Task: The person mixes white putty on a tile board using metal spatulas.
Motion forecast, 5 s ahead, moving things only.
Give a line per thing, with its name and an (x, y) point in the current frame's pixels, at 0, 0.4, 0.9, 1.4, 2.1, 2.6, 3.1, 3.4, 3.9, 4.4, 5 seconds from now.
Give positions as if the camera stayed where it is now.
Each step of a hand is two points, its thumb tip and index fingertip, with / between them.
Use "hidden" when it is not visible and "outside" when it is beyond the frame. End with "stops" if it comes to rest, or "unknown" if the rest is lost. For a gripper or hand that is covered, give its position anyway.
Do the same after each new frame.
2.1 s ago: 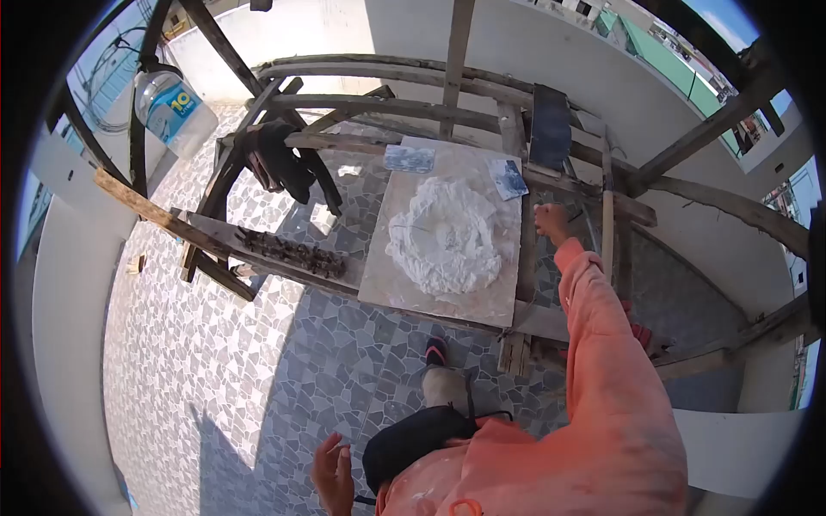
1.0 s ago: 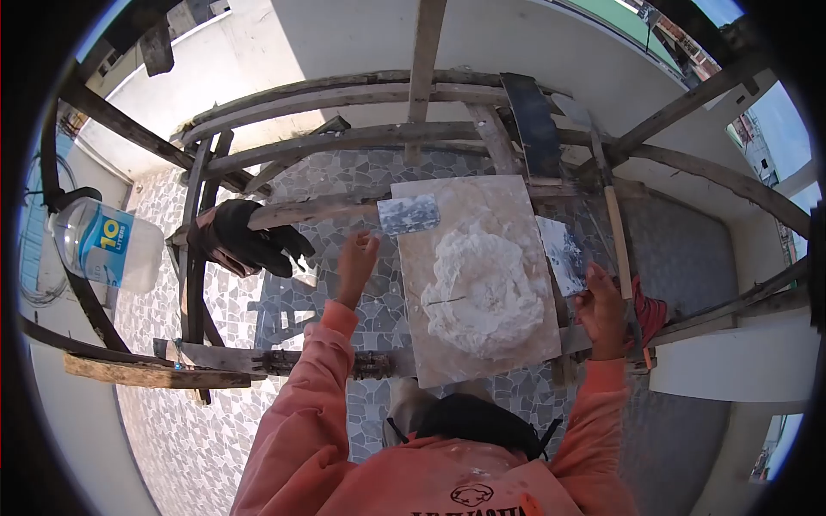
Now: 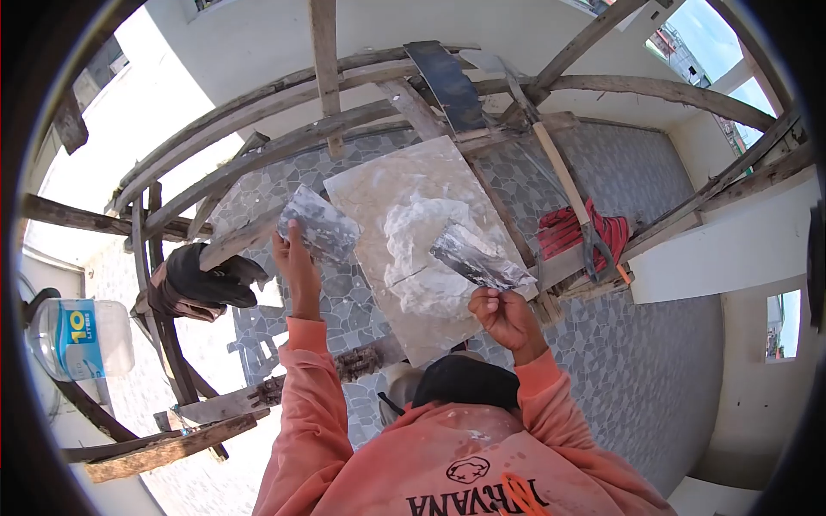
dark metal spatula with white putty stains: (480, 259) (442, 282) (551, 280) (575, 283) (588, 283) (593, 279) (580, 295) (581, 293) (585, 292) (566, 295) (553, 298)
light gray metal spatula: (319, 226) (354, 313) (432, 321) (524, 299) (531, 291) (488, 283) (484, 270) (473, 268) (436, 302) (385, 428) hidden
left hand: (293, 224)/(294, 221) (325, 306)/(325, 298) (413, 321)/(402, 305) (495, 334)/(534, 312) (497, 331)/(530, 315) (447, 335)/(487, 303) (452, 319)/(479, 286) (441, 312)/(465, 283) (425, 337)/(427, 318) (403, 442)/(397, 436) (450, 438)/(441, 435)
right hand: (491, 289)/(496, 291) (489, 279)/(487, 289) (561, 270)/(538, 264) (580, 280)/(563, 267) (589, 290)/(580, 268) (594, 283)/(584, 271) (584, 289)/(574, 279) (585, 290)/(575, 279) (588, 291)/(581, 278) (579, 280)/(567, 269) (568, 283)/(558, 275)

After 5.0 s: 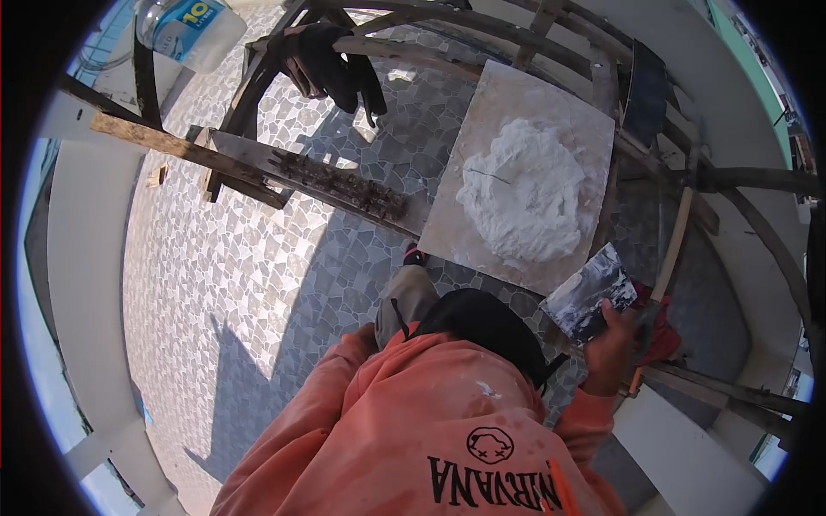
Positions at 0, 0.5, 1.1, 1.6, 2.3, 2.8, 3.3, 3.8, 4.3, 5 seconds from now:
dark metal spatula with white putty stains: (589, 294) (595, 293) (544, 236) (580, 257) (572, 227) (540, 236) (564, 205) (562, 206) (554, 217) (563, 186)
light gray metal spatula: hidden hidden (349, 210) (579, 155) (534, 193) (517, 173) (512, 190) (485, 196) (489, 197) (525, 208)
left hand: (382, 347)/(379, 339) (380, 341)/(381, 331) (322, 230)/(329, 212) (552, 173)/(565, 177) (527, 181)/(535, 179) (512, 164)/(504, 165) (505, 178)/(498, 175) (482, 189)/(473, 182) (485, 194)/(475, 182) (516, 269)/(522, 239)
right hand: (608, 304)/(606, 290) (613, 302)/(611, 285) (565, 249)/(560, 225) (566, 317)/(580, 286) (582, 254)/(577, 222) (553, 268)/(557, 238) (571, 229)/(571, 212) (567, 219)/(574, 215) (559, 234)/(559, 221) (544, 209)/(563, 193)

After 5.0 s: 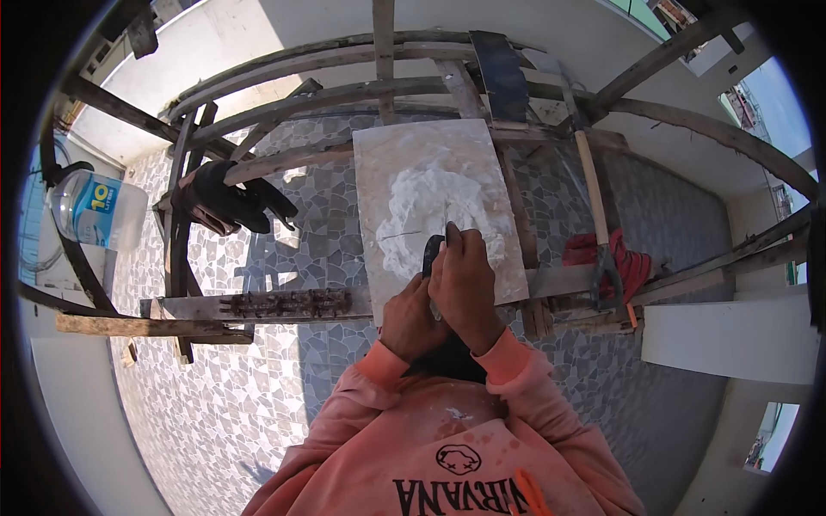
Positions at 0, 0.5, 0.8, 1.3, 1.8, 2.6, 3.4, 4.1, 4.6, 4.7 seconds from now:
dark metal spatula with white putty stains: (448, 222) (426, 232) (419, 253) (394, 291) (376, 310) (384, 306) (390, 302) (401, 299) stops
light gray metal spatula: (431, 254) (441, 281) (447, 297) (488, 290) (559, 299) (400, 341) (426, 323) (366, 295) (374, 306) (374, 306)
left hand: (451, 306)/(443, 280) (455, 304)/(445, 275) (418, 279)/(421, 298) (392, 318)/(409, 315) (379, 328)/(382, 331) (385, 318)/(391, 328) (385, 316)/(397, 336) (324, 340)/(351, 344) (293, 348)/(330, 335) (277, 349)/(313, 329)
right hand: (442, 249)/(450, 228) (425, 267)/(434, 238) (486, 315)/(493, 300) (503, 327)/(495, 321) (582, 316)/(576, 296) (410, 361)/(403, 344) (427, 343)/(421, 328) (356, 320)/(360, 298) (282, 373)/(282, 339) (271, 367)/(272, 336)

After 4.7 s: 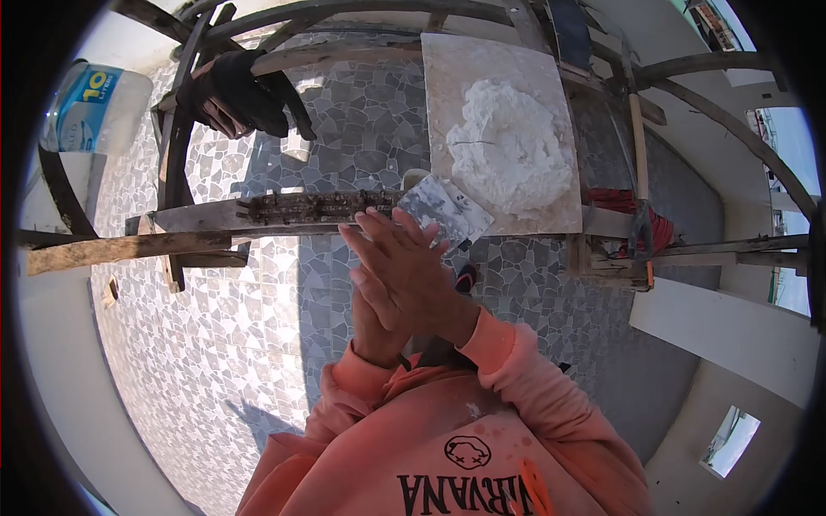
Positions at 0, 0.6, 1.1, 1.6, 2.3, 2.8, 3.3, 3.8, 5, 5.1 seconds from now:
left hand: (362, 251)/(407, 227) (405, 445)/(405, 431) (435, 447)/(430, 437) (434, 446)/(427, 440) (425, 450)/(419, 446) (463, 429)/(447, 418) (482, 416)/(473, 400) (452, 438)/(456, 422) (474, 371)/(472, 359) (463, 326)/(455, 314)
right hand: (354, 276)/(355, 232) (450, 353)/(446, 348) (462, 394)/(465, 380) (475, 380)/(470, 371) (540, 368)/(543, 360) (577, 395)/(568, 395) (575, 398)/(571, 398) (567, 393)/(558, 380) (482, 259)/(477, 265) (471, 249)/(465, 254)

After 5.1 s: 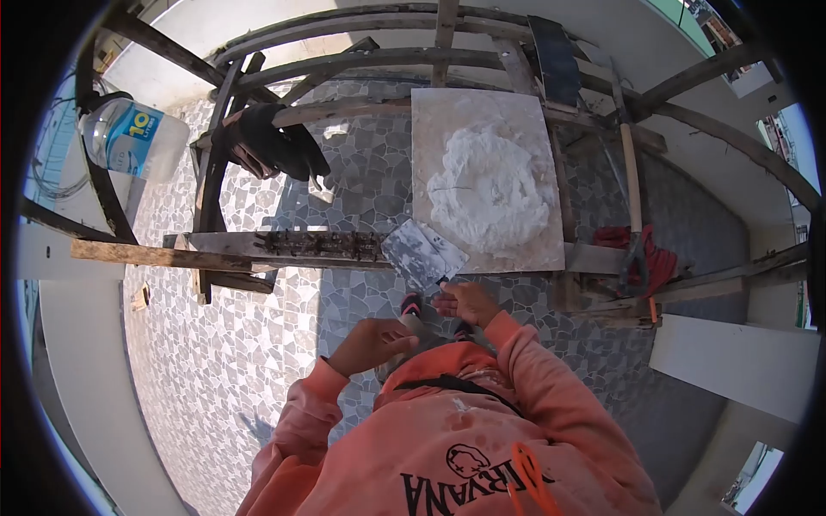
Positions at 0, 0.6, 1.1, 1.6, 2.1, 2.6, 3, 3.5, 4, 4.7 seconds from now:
dark metal spatula with white putty stains: (445, 253) (453, 261) (531, 210) (569, 208) (539, 187) (528, 176) (531, 177) (531, 173) (530, 177) (535, 168)
light gray metal spatula: (417, 257) (415, 255) (460, 212) (517, 211) (507, 170) (501, 172) (505, 176) (509, 182) (506, 176) (516, 169)
left hand: (410, 345)/(409, 336) (405, 268)/(407, 272) (443, 215)/(444, 214) (526, 217)/(513, 201) (510, 165)/(512, 163) (496, 162)/(499, 161) (500, 167)/(496, 171) (505, 175)/(504, 174) (503, 167)/(502, 169) (512, 161)/(508, 164)
right hand: (444, 284)/(441, 289) (457, 286)/(451, 284) (554, 235)/(550, 228) (584, 249)/(587, 226) (557, 227)/(551, 192) (545, 214)/(533, 169) (547, 214)/(535, 172) (547, 206)/(541, 163) (537, 209)/(540, 164) (547, 186)/(549, 152)

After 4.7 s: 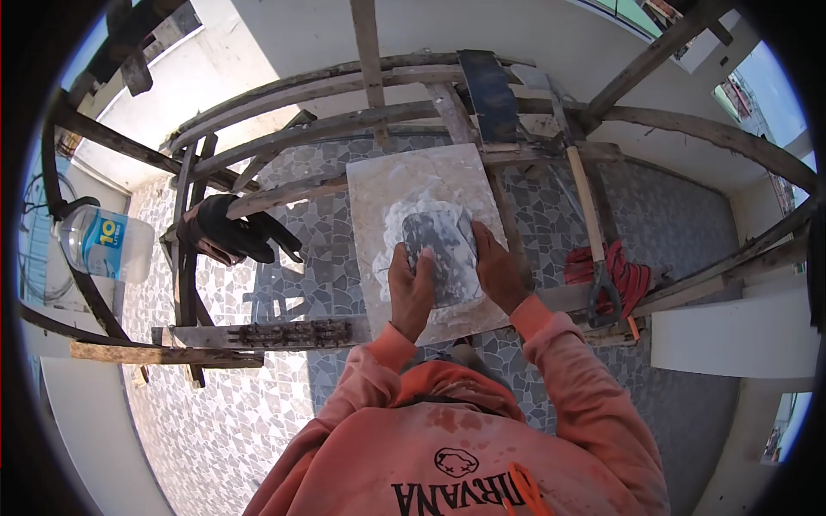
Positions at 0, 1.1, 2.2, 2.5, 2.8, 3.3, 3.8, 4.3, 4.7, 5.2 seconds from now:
dark metal spatula with white putty stains: (467, 237) (450, 267) (460, 265) (450, 298) (440, 292) (446, 271) (464, 269) (436, 287) (439, 274) (440, 265)
light gray metal spatula: (436, 255) (427, 273) (432, 271) (420, 258) (416, 254) (432, 269) (422, 255) (431, 244) (434, 244) (430, 235)
left hand: (427, 252)/(427, 253) (420, 251)/(425, 253) (427, 264)/(428, 262) (411, 251)/(407, 257) (408, 249)/(400, 254) (430, 267)/(419, 267) (404, 252)/(399, 257) (423, 269)/(429, 261) (430, 283)/(435, 261) (431, 264)/(431, 263)
right hand: (481, 254)/(477, 220) (476, 298)/(452, 252) (483, 298)/(470, 261) (476, 318)/(461, 289) (461, 309)/(452, 280) (458, 295)/(458, 269) (470, 289)/(466, 262) (448, 315)/(449, 282) (446, 303)/(446, 271) (448, 294)/(450, 262)

